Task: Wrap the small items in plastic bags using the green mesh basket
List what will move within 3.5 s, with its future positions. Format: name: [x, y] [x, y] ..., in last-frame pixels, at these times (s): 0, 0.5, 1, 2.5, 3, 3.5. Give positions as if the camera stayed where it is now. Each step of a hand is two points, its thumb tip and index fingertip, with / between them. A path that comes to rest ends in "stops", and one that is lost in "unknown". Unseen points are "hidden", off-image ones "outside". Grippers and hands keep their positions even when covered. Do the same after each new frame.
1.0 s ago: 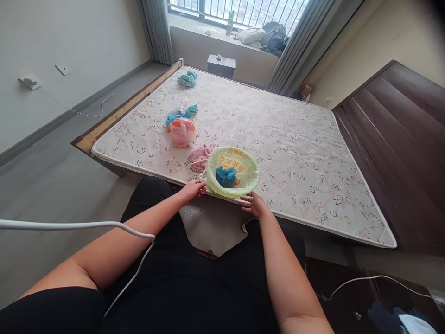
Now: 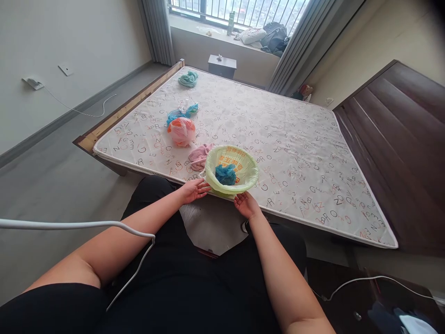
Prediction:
left hand: [207, 179]/[206, 181] [207, 177]/[201, 173] [205, 176]/[207, 182] [209, 175]/[207, 174] [209, 173]/[202, 175] [197, 166]/[206, 175]
right hand: [242, 190]/[241, 191] [250, 190]/[254, 191] [248, 191]/[246, 190] [252, 189]/[255, 190] [252, 185]/[258, 186] [266, 184]/[264, 182]

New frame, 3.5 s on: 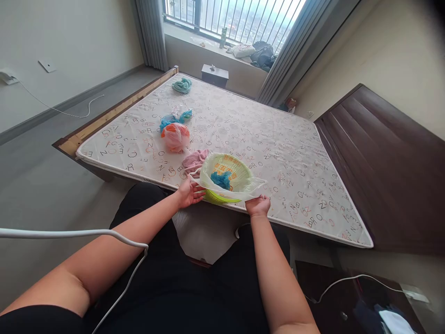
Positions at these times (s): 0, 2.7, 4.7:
right hand: [260, 191]/[258, 189] [244, 166]/[243, 165] [249, 170]/[250, 169]

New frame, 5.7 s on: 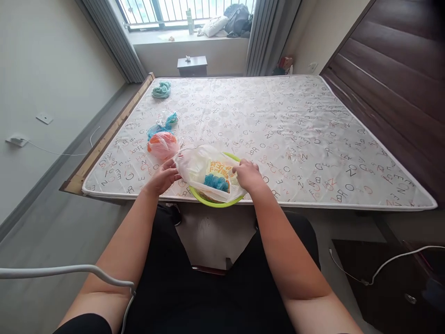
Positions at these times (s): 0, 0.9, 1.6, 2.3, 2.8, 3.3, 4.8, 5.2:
white plastic bag with orange print and blue contents: [211, 173] [217, 178] [218, 182] [221, 175] [221, 181] [221, 186] [215, 186] [217, 186]
left hand: [182, 170]/[182, 157] [208, 174]/[204, 165] [224, 176]/[218, 149] [179, 152]/[184, 166] [186, 151]/[191, 166] unknown
right hand: [239, 174]/[233, 175] [216, 162]/[219, 164] [222, 154]/[224, 164] [258, 156]/[259, 162] [263, 145]/[264, 158] [225, 161]/[233, 160] [216, 175]/[217, 173] [218, 175]/[217, 178]

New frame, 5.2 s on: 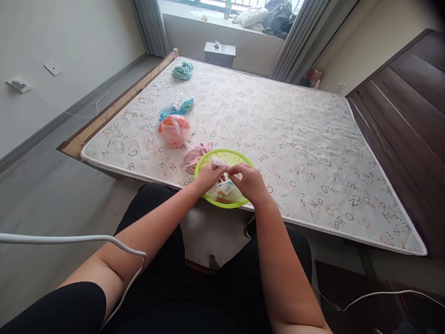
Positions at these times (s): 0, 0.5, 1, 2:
white plastic bag with orange print and blue contents: [227, 186] [227, 188] [230, 185] [225, 166]
left hand: [230, 166]/[227, 174] [231, 175]/[234, 175] [232, 173]/[236, 169] [190, 160]/[189, 169]
right hand: [231, 174]/[229, 177] [230, 175]/[227, 167] [235, 172]/[236, 165] [273, 173]/[284, 178]

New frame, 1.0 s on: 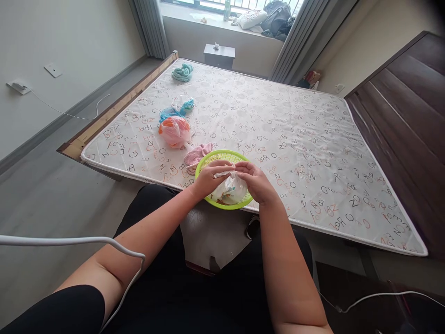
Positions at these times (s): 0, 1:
white plastic bag with orange print and blue contents: [230, 186] [225, 167]
left hand: [233, 174]/[236, 170] [190, 161]/[190, 170]
right hand: [235, 173]/[236, 166] [273, 174]/[284, 179]

